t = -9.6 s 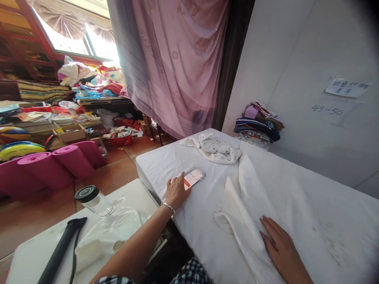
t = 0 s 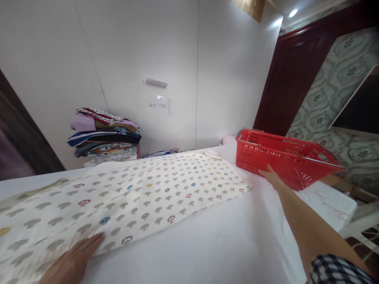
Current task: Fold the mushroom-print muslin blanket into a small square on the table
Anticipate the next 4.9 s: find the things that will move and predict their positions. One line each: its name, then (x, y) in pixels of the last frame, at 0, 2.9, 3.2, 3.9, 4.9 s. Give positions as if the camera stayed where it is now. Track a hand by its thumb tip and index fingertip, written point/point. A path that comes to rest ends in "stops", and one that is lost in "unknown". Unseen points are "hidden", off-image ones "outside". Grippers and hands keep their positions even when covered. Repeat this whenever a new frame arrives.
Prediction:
mushroom-print muslin blanket: hidden (167, 223) (171, 225) (156, 250) (157, 247)
red plastic basket: (284, 160) (262, 154) stops
right hand: (258, 170)/(265, 165) (238, 169)/(238, 170) (236, 182)/(233, 176) (222, 208)/(223, 208) (229, 224)/(220, 213)

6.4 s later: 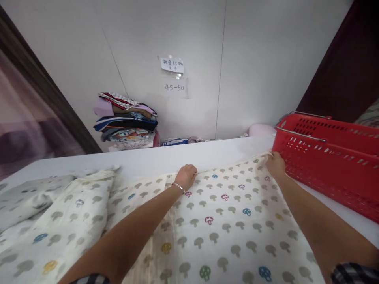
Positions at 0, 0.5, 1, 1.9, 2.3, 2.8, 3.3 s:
mushroom-print muslin blanket: (181, 225) (181, 222) (183, 219) (184, 218) (183, 218) (184, 218) (199, 219)
left hand: (195, 175)/(197, 175) (198, 175)/(199, 175) (200, 174)/(198, 176) (196, 163)/(195, 164) (195, 167)/(194, 166) (195, 167)/(195, 166) (198, 176)/(200, 169)
right hand: (270, 157)/(270, 155) (272, 158)/(271, 156) (273, 155)/(271, 151) (272, 153)/(270, 150) (266, 157)/(264, 155) (255, 166)/(253, 158) (264, 183)/(263, 173)

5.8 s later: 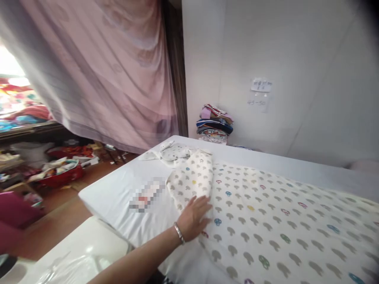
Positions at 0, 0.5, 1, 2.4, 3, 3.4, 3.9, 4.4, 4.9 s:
mushroom-print muslin blanket: (261, 217) (241, 212) (236, 211) (204, 184) (212, 186) (210, 185) (223, 191) (229, 202) (229, 199)
left hand: (206, 220)/(212, 206) (172, 190)/(167, 190) (174, 176)/(172, 176) (158, 177)/(158, 185) (177, 198)/(171, 200) (175, 207)/(169, 213) (181, 185)/(186, 195) (185, 181)/(188, 183) (189, 181)/(194, 180)

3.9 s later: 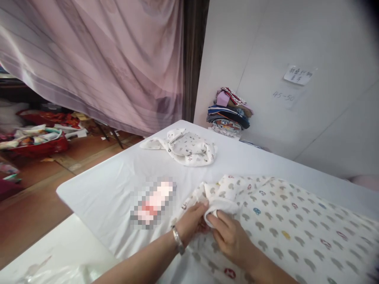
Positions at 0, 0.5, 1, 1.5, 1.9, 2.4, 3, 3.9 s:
mushroom-print muslin blanket: (275, 225) (294, 249) (313, 260) (324, 270) (324, 268) (277, 251) (265, 232) (215, 196)
left hand: (208, 201)/(211, 212) (217, 199)/(218, 199) (230, 205)/(233, 202) (239, 224)/(242, 210) (233, 205)/(237, 202) (214, 201)/(213, 182) (185, 235)/(191, 232) (146, 193)/(143, 202)
right hand: (216, 229)/(205, 218) (230, 211)/(220, 209) (243, 218)/(239, 212) (251, 215)/(247, 209) (247, 217)/(246, 200) (255, 160)/(249, 153) (258, 127)/(252, 123) (209, 117)/(207, 116)

